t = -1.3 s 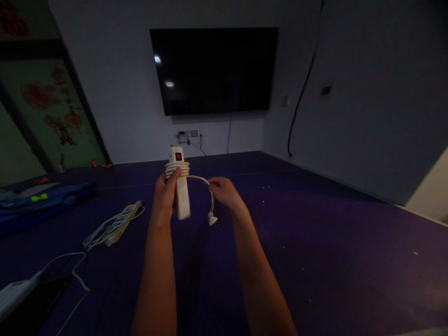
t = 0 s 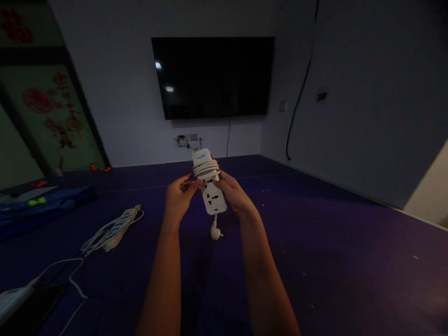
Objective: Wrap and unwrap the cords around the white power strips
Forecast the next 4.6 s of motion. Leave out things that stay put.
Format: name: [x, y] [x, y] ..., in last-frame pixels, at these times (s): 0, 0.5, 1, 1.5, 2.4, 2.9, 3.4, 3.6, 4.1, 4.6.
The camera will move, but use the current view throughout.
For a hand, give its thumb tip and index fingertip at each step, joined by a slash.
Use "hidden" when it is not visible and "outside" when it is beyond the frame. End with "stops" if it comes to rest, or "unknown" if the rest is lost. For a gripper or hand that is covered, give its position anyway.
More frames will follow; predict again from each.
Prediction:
white power strip with cord: [210, 182] [210, 208] [217, 183] [216, 180] [225, 190] [221, 189] [219, 187] [220, 186] [222, 190] [223, 183]
left hand: [201, 180]/[195, 174] [172, 179]/[166, 182] [182, 186]/[173, 187] [202, 183]/[201, 188] [179, 195]/[174, 187] [199, 188]/[197, 189] [171, 198]/[169, 195] [192, 195]/[183, 181] [192, 182]/[188, 183] [179, 187]/[179, 197]
right hand: [212, 182]/[206, 171] [215, 208]/[204, 186] [221, 179]/[218, 164] [216, 181]/[220, 161] [226, 188]/[229, 167] [222, 189]/[223, 167] [223, 188]/[222, 164] [223, 184]/[227, 160] [223, 191]/[221, 167] [230, 183]/[230, 160]

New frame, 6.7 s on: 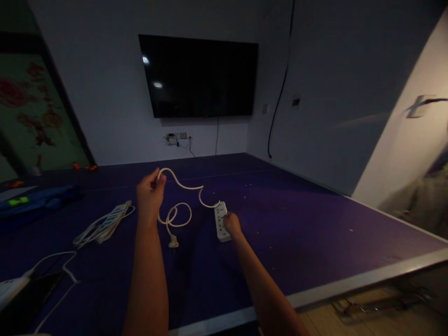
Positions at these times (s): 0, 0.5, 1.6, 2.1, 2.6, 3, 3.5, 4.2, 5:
white power strip with cord: [222, 221] [224, 234] [226, 231] [213, 228] [214, 231] [224, 230] [219, 232] stops
left hand: [165, 176]/[160, 170] [158, 177]/[154, 164] [174, 179]/[166, 167] [185, 193]/[179, 204] [128, 166]/[141, 181] [109, 168]/[128, 182] [114, 170]/[133, 180] [126, 169]/[141, 175] [106, 173]/[130, 174]
right hand: [225, 218]/[222, 217] [221, 220]/[219, 217] [173, 184]/[173, 192] [214, 159]/[199, 160] [181, 191]/[182, 186] [173, 226]/[175, 227] [210, 182]/[207, 184] [204, 216]/[202, 212] [207, 189]/[206, 193]

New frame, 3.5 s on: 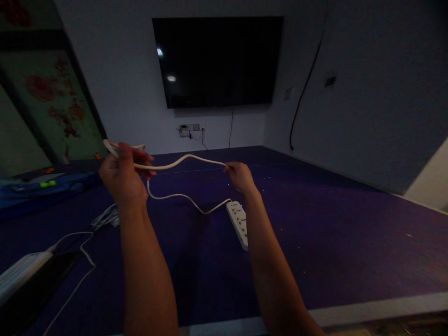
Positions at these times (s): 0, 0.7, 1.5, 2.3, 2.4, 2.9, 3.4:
white power strip with cord: [239, 223] [236, 222] [236, 221] [247, 210] [247, 209] [244, 202] [260, 202]
left hand: [122, 140]/[143, 157] [134, 141]/[153, 151] [115, 149]/[142, 154] [198, 183]/[193, 192] [208, 194]/[199, 200] [228, 208]/[216, 213] [229, 206]/[220, 195]
right hand: [227, 169]/[223, 172] [219, 207]/[216, 203] [222, 178]/[221, 183] [249, 147]/[248, 159] [251, 147]/[249, 157] [268, 145]/[265, 156] [286, 146]/[284, 154]

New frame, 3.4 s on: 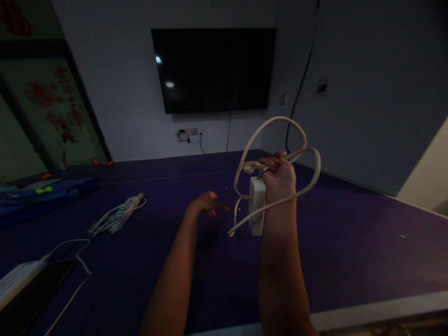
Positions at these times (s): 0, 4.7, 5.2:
white power strip with cord: [257, 205] [283, 221] [283, 222]
left hand: [227, 210]/[218, 198] [162, 155]/[130, 152] [192, 184]/[186, 192]
right hand: [281, 150]/[279, 158] [188, 178]/[198, 190] [191, 186]/[195, 191]

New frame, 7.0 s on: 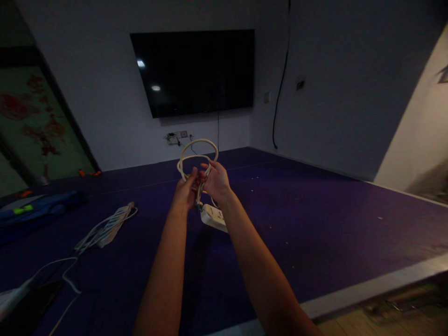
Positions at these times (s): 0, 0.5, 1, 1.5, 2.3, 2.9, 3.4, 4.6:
white power strip with cord: [221, 220] [221, 221] [221, 223] [223, 224] [213, 225] [213, 226] [214, 226] [201, 227]
left hand: [199, 168]/[197, 180] [204, 187]/[191, 181] [197, 182]/[181, 177] [191, 179]/[176, 176] [192, 180]/[179, 176] [203, 181]/[199, 180] [218, 193]/[210, 189] [192, 176]/[184, 182]
right hand: [209, 160]/[204, 165] [198, 168]/[193, 172] [193, 177]/[193, 171] [210, 187]/[214, 182] [203, 188]/[193, 162] [199, 168]/[201, 159] unknown

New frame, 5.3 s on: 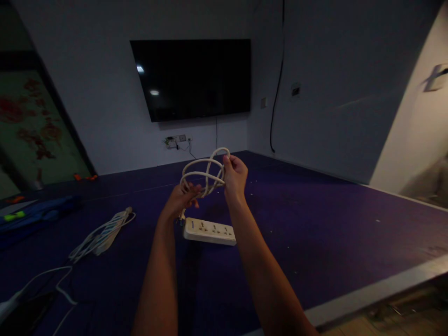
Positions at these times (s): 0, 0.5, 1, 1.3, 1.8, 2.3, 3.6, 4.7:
white power strip with cord: [210, 232] [222, 227] [224, 240] [225, 239] [228, 237] [226, 237] [144, 222] [140, 224]
left hand: [203, 186]/[197, 192] [215, 192]/[187, 160] [218, 189]/[203, 178] [221, 194]/[210, 182] [228, 196]/[219, 186] [224, 217]/[211, 196] [164, 210]/[152, 198] [178, 238]/[186, 241]
right hand: [225, 156]/[220, 160] [217, 157]/[214, 161] [208, 158]/[206, 165] [222, 149]/[214, 154] [255, 141]/[242, 143] [248, 189]/[246, 195] [251, 205]/[252, 207] [245, 218]/[238, 218]

